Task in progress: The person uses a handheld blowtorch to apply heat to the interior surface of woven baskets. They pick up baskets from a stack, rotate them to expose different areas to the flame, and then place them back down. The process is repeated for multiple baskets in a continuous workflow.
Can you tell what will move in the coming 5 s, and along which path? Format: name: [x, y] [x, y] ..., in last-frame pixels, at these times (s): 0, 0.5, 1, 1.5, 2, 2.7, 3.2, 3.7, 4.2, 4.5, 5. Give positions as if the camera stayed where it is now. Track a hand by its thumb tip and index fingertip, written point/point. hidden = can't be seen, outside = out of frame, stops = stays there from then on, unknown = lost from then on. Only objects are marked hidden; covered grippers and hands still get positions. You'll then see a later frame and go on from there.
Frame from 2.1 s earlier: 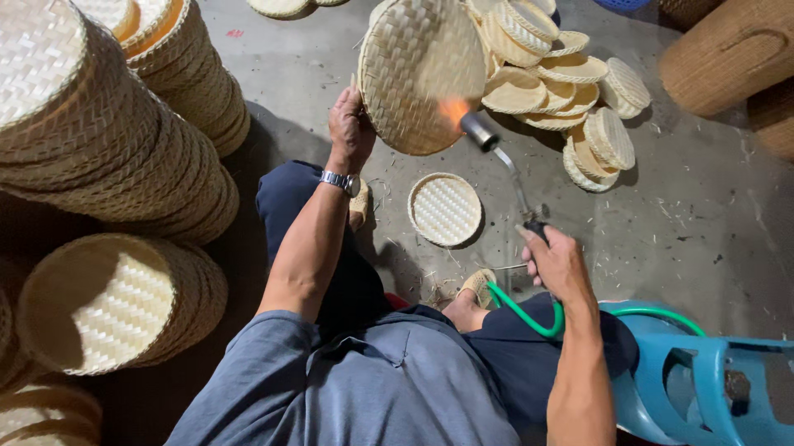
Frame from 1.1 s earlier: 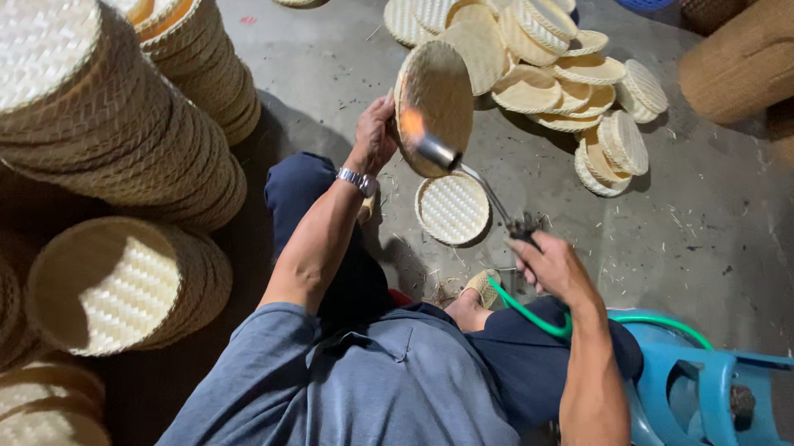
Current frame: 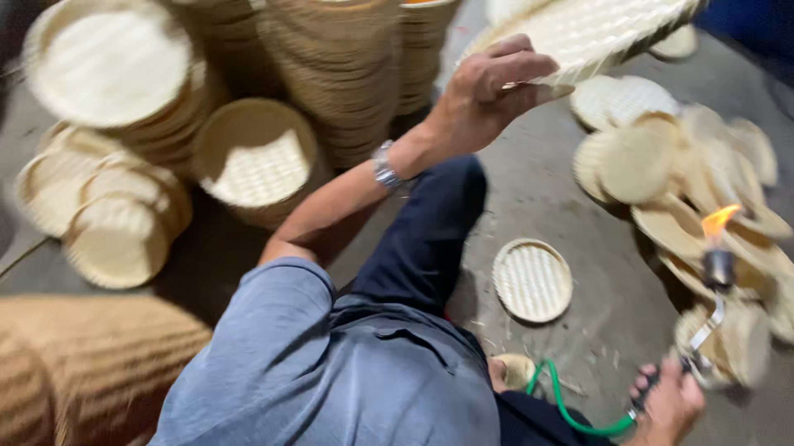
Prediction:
gas blowtorch with green hose: [705, 330] [685, 344] [681, 340] [671, 335] [690, 343] [747, 347] [762, 320] [741, 300] [737, 316] [673, 302] [674, 307]
round woven bamboo basket: [583, 35] [247, 125] [256, 147] [260, 144] [258, 143] [263, 151] stops
round woven bamboo basket: [532, 281] [532, 281] [532, 281] [532, 281] [532, 281] [532, 281] [532, 281] [549, 261] [636, 202] [714, 147] [693, 138]
left hand: [545, 96]/[547, 72] [296, 180]/[289, 187] [295, 195]/[298, 191] [297, 191]/[302, 186] [303, 177]/[307, 167] [539, 256]/[539, 245] [502, 250]/[492, 248] [521, 251]/[515, 254] [584, 199]/[571, 200] [621, 146]/[610, 145] [605, 134]/[596, 133]
right hand: [670, 357]/[662, 368] [651, 333]/[646, 344] [651, 339]/[647, 352] [656, 340]/[653, 352] [663, 341]/[659, 354] [693, 358]/[687, 369] [705, 330]/[695, 339] [691, 312]/[683, 321] [688, 332]/[674, 342] [637, 342]/[629, 343] [635, 340]/[628, 350]

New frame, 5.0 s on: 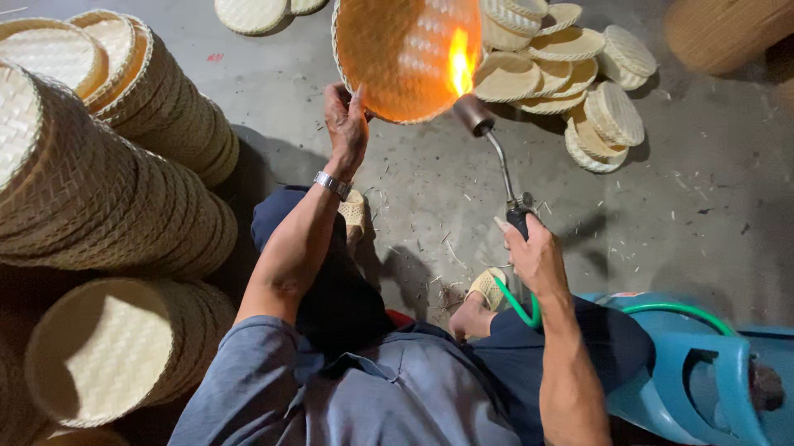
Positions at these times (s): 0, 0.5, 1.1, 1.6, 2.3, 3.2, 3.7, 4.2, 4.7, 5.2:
gas blowtorch with green hose: [506, 177] [530, 175] [543, 167] [544, 160] [540, 163] [544, 139] [609, 139] [558, 164] [500, 194] [499, 202]
round woven bamboo basket: [407, 50] [421, 58] [428, 73] [431, 95] [431, 108] [453, 106] [492, 158] [467, 228] [448, 135] [418, 80]
left hand: [360, 87]/[354, 91] [369, 91]/[364, 93] [373, 97]/[367, 96] [375, 103]/[373, 100] [377, 108]/[374, 107] [396, 124]/[393, 118] [425, 156]/[411, 133] [427, 172]/[435, 165] [400, 141]/[398, 131] [369, 119]/[365, 108]
right hand: [503, 224]/[508, 232] [523, 218]/[529, 230] [537, 207]/[543, 223] [537, 198]/[544, 214] [530, 209]/[535, 223] [507, 192]/[512, 204] [535, 197]/[556, 199] [537, 221]/[545, 225] [503, 241]/[507, 258] [500, 245]/[506, 251]

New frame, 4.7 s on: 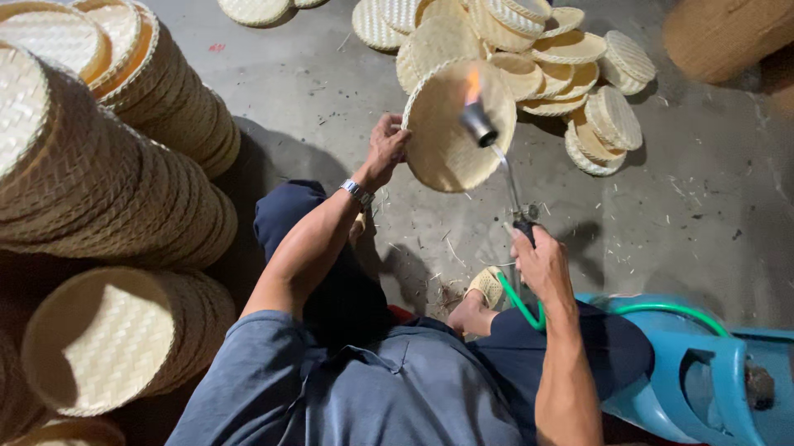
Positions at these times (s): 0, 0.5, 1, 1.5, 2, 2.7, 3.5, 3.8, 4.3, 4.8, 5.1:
gas blowtorch with green hose: [511, 186] [509, 194] [523, 175] [513, 198] [535, 180] [563, 159] [517, 189] [577, 187] [563, 200] [511, 181] [547, 184]
round woven bamboo basket: [459, 125] [432, 67] [434, 66] [431, 60] [427, 59] [437, 88] [437, 124] [431, 165] [413, 153] [429, 140] [438, 126]
left hand: [410, 130]/[408, 120] [379, 107]/[374, 96] [381, 107]/[378, 97] [379, 105]/[374, 93] [377, 102]/[372, 93] [380, 111]/[379, 98] [392, 120]/[397, 87] [417, 171]/[422, 138] [411, 144]/[404, 139] [403, 115]/[410, 125] [394, 106]/[400, 116]
right hand: [513, 233]/[516, 250] [510, 237]/[515, 243] [525, 215]/[527, 228] [517, 233]/[520, 249] [534, 228]/[533, 242] [559, 202]/[557, 218] [528, 223]/[531, 243] [566, 228]/[565, 245] [555, 238]/[552, 251] [516, 225]/[516, 240] [541, 224]/[537, 236]

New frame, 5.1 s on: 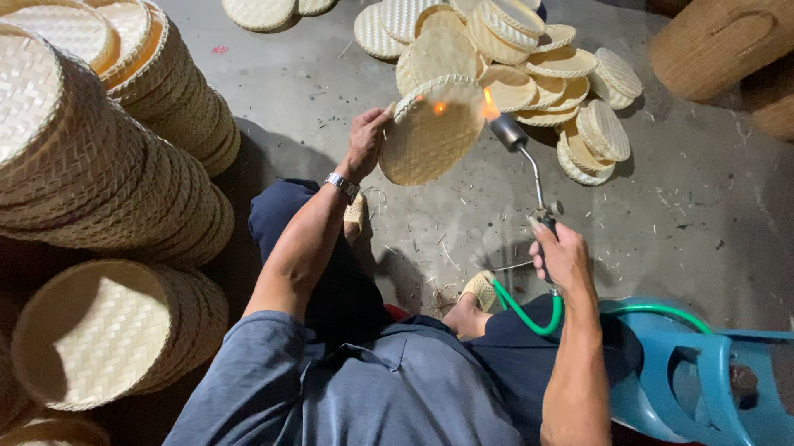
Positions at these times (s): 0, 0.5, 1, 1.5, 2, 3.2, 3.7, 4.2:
gas blowtorch with green hose: [537, 186] [537, 177] [514, 183] [491, 166] [478, 190] [541, 196] [557, 175] [530, 180]
round woven bamboo basket: [432, 130] [436, 115] [433, 101] [420, 103] [393, 91] [411, 84] [419, 120] [421, 114]
left hand: [389, 110]/[395, 121] [376, 104]/[386, 105] [370, 100]/[377, 101] [378, 100]/[387, 98] [356, 89]/[364, 84] [339, 69]/[349, 63] [357, 80]/[370, 80] [371, 87]/[383, 87]
right hand: [532, 224]/[529, 236] [532, 224]/[528, 236] [515, 233]/[511, 246] [495, 216]/[494, 230] [492, 234]/[496, 252] [552, 238]/[548, 253] [569, 219]/[564, 235] [534, 216]/[538, 238]

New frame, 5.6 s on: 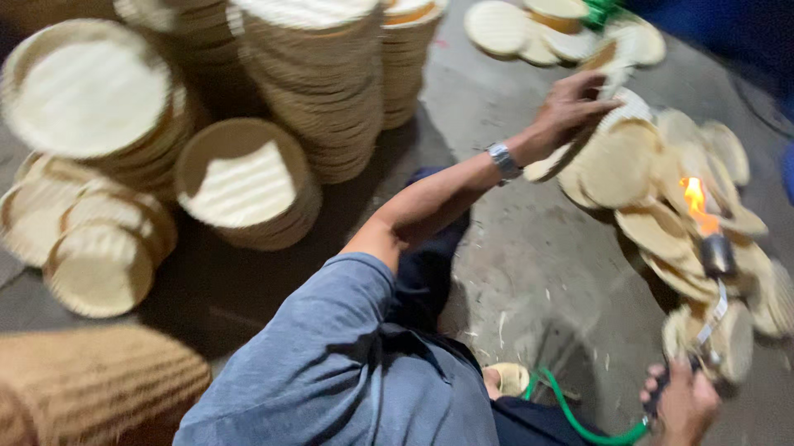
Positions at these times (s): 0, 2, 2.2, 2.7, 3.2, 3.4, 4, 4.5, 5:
gas blowtorch with green hose: [710, 325] [702, 332] [736, 352] [780, 383] outside outside outside outside outside
round woven bamboo basket: [589, 105] [252, 145] [239, 139] [239, 139] [239, 139] [239, 139] hidden hidden hidden
left hand: [617, 102]/[608, 88] [268, 202]/[275, 185] [316, 196]/[321, 165] [518, 240]/[546, 220] [634, 278]/[655, 265] [604, 240]/[609, 227] [636, 185]/[627, 153] [606, 160]/[598, 124] [600, 144]/[583, 113]
right hand: [679, 352]/[667, 361] [668, 354]/[657, 366] [680, 363]/[669, 372] [699, 372]/[696, 381] [743, 357]/[748, 367] [777, 364]/[785, 374] [781, 397]/[786, 403] [738, 435]/[733, 436] [739, 442]/outside

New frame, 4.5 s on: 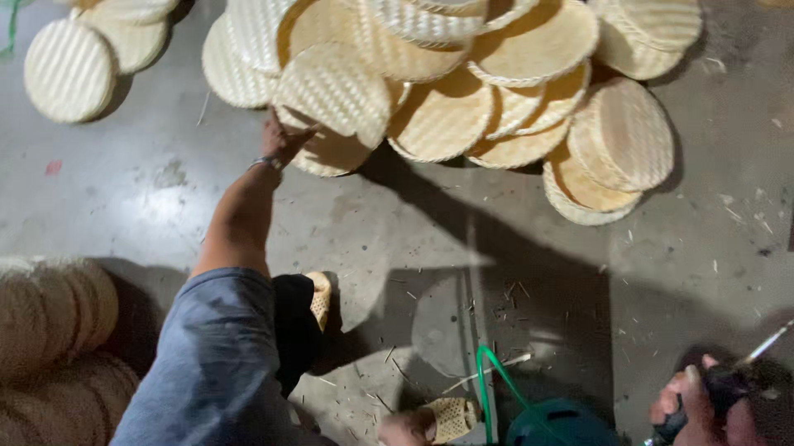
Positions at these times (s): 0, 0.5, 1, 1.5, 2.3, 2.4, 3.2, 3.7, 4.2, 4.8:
gas blowtorch with green hose: [757, 353] [735, 440] [677, 397] [621, 354] [648, 325] [641, 350] [627, 338] [673, 314] [644, 392] [619, 372]
pair of woven bamboo baskets: [330, 103] [326, 102] [322, 117] [328, 205] [357, 289] [357, 289] [357, 289] [357, 289] [357, 289] hidden
nested shallow woven bamboo baskets: [320, 27] [320, 27] [320, 27] [320, 27] [314, 59] [316, 57] [353, 238] [346, 218] stops
round woven bamboo basket: hidden hidden hidden hidden hidden hidden hidden outside [379, 51] [370, 275]
left hand: [319, 130]/[266, 102] [297, 115]/[246, 101] [308, 126]/[278, 94] [322, 224]/[332, 209] [341, 127]/[348, 96] [339, 117]/[346, 96] [315, 276]/[334, 280] [396, 82]/[399, 27] [370, 95]/[389, 86] [343, 232]/[355, 214]
right hand: [696, 383]/[695, 367] [703, 396]/[713, 380] [646, 376]/[661, 358] [595, 344]/[606, 342] [591, 365]/[611, 360] [591, 368]/[606, 368] [587, 355]/[613, 345] [599, 380]/[613, 365] [599, 402]/[624, 392] [580, 392]/[597, 385]

